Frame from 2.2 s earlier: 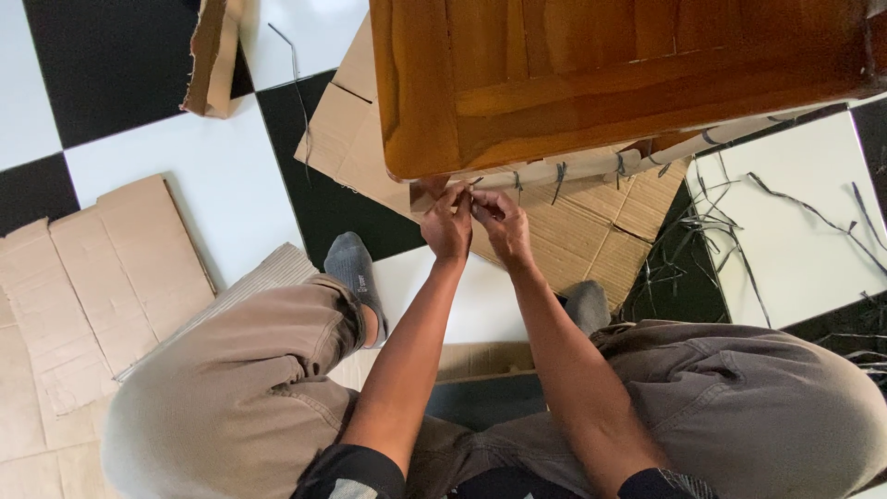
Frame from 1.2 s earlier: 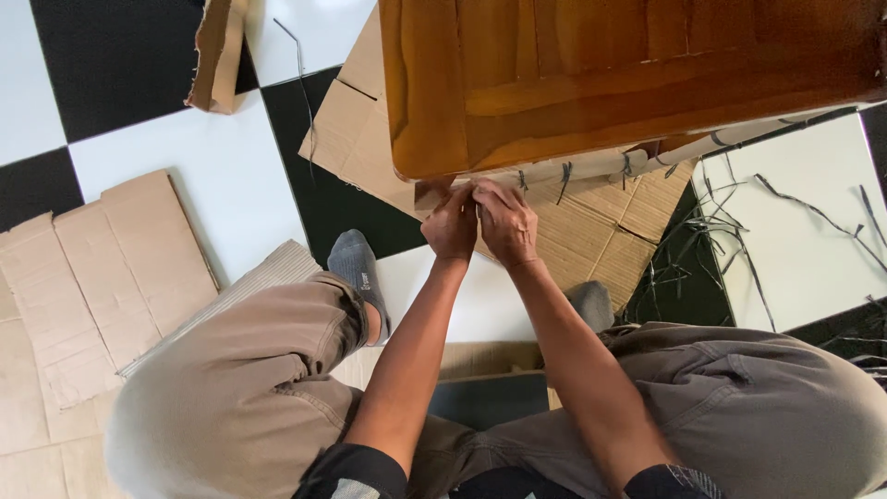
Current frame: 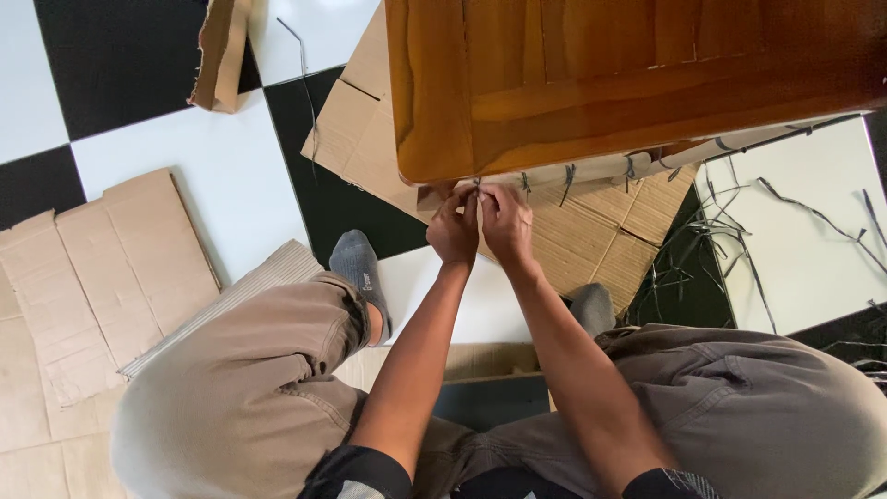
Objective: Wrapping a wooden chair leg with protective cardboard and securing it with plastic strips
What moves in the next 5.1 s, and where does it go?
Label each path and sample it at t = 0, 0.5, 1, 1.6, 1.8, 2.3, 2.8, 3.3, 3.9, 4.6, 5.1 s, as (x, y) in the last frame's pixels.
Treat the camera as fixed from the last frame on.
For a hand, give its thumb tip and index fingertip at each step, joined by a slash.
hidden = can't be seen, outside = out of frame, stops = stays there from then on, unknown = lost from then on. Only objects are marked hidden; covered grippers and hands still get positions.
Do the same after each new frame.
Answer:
left hand: (472, 193)/(472, 192) (473, 191)/(473, 188) (471, 193)/(468, 192) (470, 194)/(469, 196) (469, 194)/(468, 197) (464, 196)/(461, 199) (462, 194)/(459, 196) (457, 206)/(461, 210) (499, 240)/(495, 242) (514, 261)/(511, 259) (516, 263)/(513, 261)
right hand: (482, 193)/(478, 189) (481, 197)/(478, 189) (481, 197)/(478, 193) (482, 199)/(478, 192) (481, 199)/(479, 192) (492, 195)/(497, 192) (490, 198)/(496, 197) (482, 216)/(486, 214) (513, 235)/(513, 234) (603, 261)/(605, 260) (620, 289)/(619, 283)

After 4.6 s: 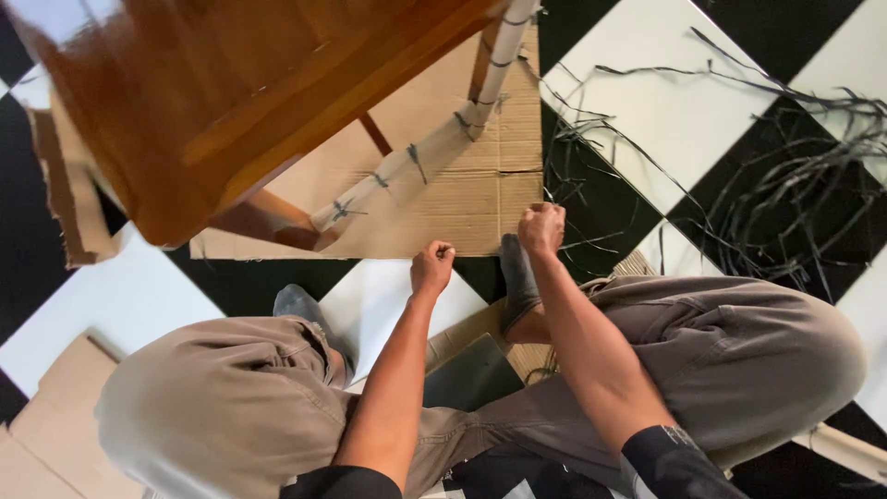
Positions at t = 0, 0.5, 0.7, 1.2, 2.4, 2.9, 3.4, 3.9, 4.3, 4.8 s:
thin black plastic strip: hidden hidden (552, 196) (469, 211) (548, 257) (593, 257) (534, 258) (530, 261) (531, 254) (473, 216)
left hand: (452, 252)/(450, 250) (454, 252)/(453, 252) (457, 246)/(455, 245) (470, 214)/(470, 214) (471, 269)/(479, 264) (553, 279)/(566, 275) (519, 269)/(522, 260) (517, 271)/(520, 264) (514, 263)/(517, 258) (470, 209)/(469, 211)
right hand: (530, 212)/(533, 209) (561, 227)/(559, 222) (555, 196)/(560, 191) (466, 231)/(464, 225) (641, 196)/(638, 211) (655, 248)/(669, 244) (554, 262)/(554, 253) (548, 259)/(550, 258) (549, 235)/(550, 234) (475, 221)/(473, 218)

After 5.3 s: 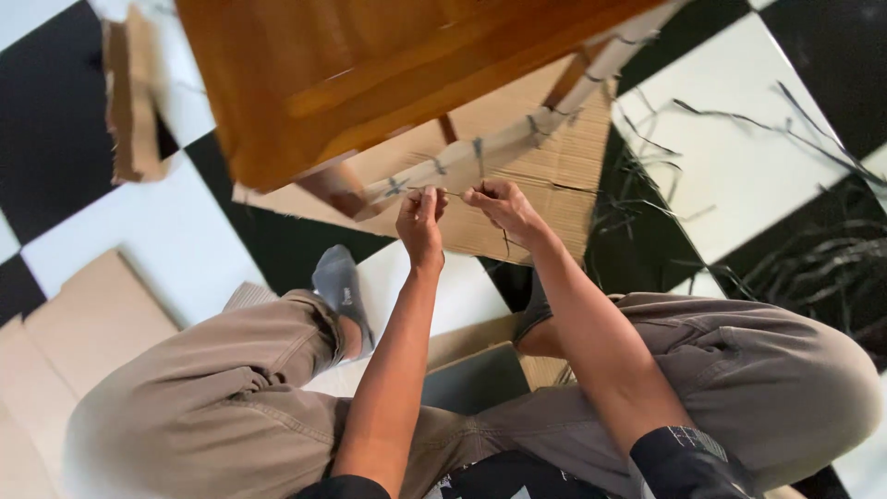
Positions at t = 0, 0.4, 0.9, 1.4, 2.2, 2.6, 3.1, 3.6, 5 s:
long folded cardboard piece: (133, 97) (133, 97) (133, 97) (133, 97) (133, 97) (133, 97) (133, 97) (133, 97) (283, 47)
thin black plastic strip: (455, 194) (422, 209) (406, 226) (393, 234) (370, 162) (359, 149) (323, 99) (349, 37) (479, 233)
wavy dark plastic strip: hidden (164, 120) (164, 120) (164, 120) (164, 120) (164, 120) outside outside (424, 157)
bent black plastic strip: hidden hidden hidden hidden outside outside outside outside (458, 214)
left hand: (432, 187)/(434, 194) (389, 201)/(392, 210) (349, 214)/(351, 214) (337, 211)/(339, 205) (214, 155)/(209, 143) (284, 172)/(269, 157) (300, 173)/(261, 156) (300, 176)/(262, 161) (235, 57)/(230, 63)
right hand: (468, 195)/(473, 200) (442, 210)/(451, 214) (435, 227)/(437, 221) (406, 234)/(409, 235) (366, 169)/(372, 173) (320, 100)/(341, 98) (304, 27)/(308, 27) outside (466, 227)/(470, 208)

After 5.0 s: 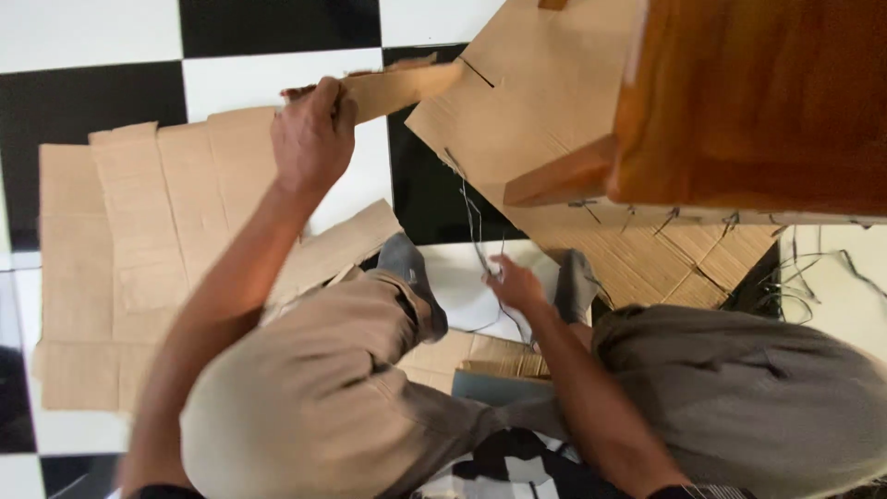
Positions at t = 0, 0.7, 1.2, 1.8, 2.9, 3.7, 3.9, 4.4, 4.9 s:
long folded cardboard piece: (381, 91) (499, 233) (535, 251) (531, 218) (522, 220) (536, 218) (543, 225) (539, 218) (552, 205)
thin black plastic strip: (496, 284) (539, 360) stops
wavy dark plastic strip: (468, 208) (482, 255) (501, 320) stops
bent black plastic strip: (482, 263) (499, 294) (520, 332) stops
left hand: (344, 97)/(338, 101) (505, 196)/(497, 189) (568, 247)/(532, 230) (576, 251)/(527, 159) (562, 240)/(549, 178) (591, 227)/(552, 170) (576, 238)/(565, 171) (599, 228)/(578, 162) (579, 210)/(565, 150)
right hand: (486, 277)/(493, 259) (496, 255)/(518, 202) (493, 257)/(543, 230) (510, 236)/(544, 223) (495, 234)/(531, 197) (525, 230)/(549, 204) (536, 226)/(552, 220) (515, 228)/(547, 197) (512, 251)/(511, 244)

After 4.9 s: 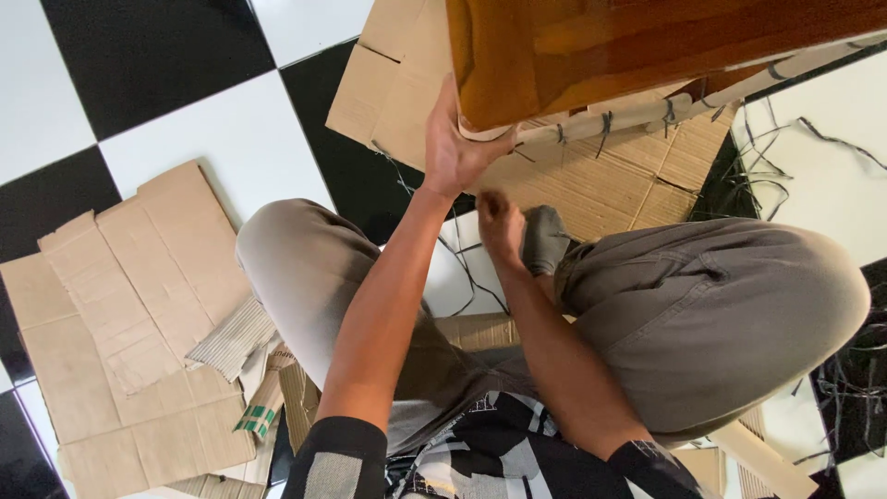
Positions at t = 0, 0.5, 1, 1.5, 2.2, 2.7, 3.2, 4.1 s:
thin black plastic strip: (488, 291) (470, 271) (454, 254) (479, 209) (501, 179) (483, 163) (395, 104) (403, 168)
left hand: (516, 138)/(486, 74) (526, 139)/(492, 86) (521, 149)/(491, 87) (513, 140)/(483, 74) (514, 134)/(481, 81) (486, 123)/(481, 72) (441, 95)/(455, 41) (436, 120)/(451, 99)
right hand: (484, 202)/(483, 195) (454, 255)/(462, 252) (456, 241)/(454, 245) (491, 188)/(478, 190) (505, 136)/(507, 120) (447, 133)/(494, 95) (449, 136)/(471, 100) (497, 125)/(524, 83)

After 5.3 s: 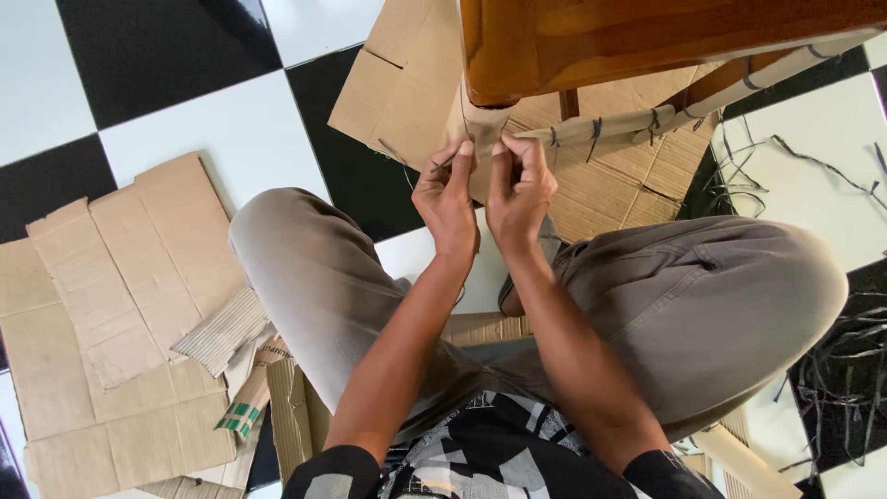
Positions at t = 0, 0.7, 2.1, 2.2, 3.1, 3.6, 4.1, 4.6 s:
thin black plastic strip: (471, 136) (471, 152) (463, 141) (465, 139) (471, 124) (472, 122) (472, 115) (477, 112)
left hand: (470, 147)/(464, 142) (471, 151)/(469, 148) (450, 150)/(451, 149) (446, 149)/(443, 150) (466, 122)/(465, 127) (467, 119)/(468, 127) (470, 117)/(472, 122) (440, 101)/(463, 103)
right hand: (500, 144)/(498, 140) (460, 181)/(460, 190) (479, 143)/(474, 147) (480, 147)/(472, 136) (471, 162)/(479, 112) (479, 154)/(467, 113) (476, 130)/(469, 122) (483, 134)/(483, 129)

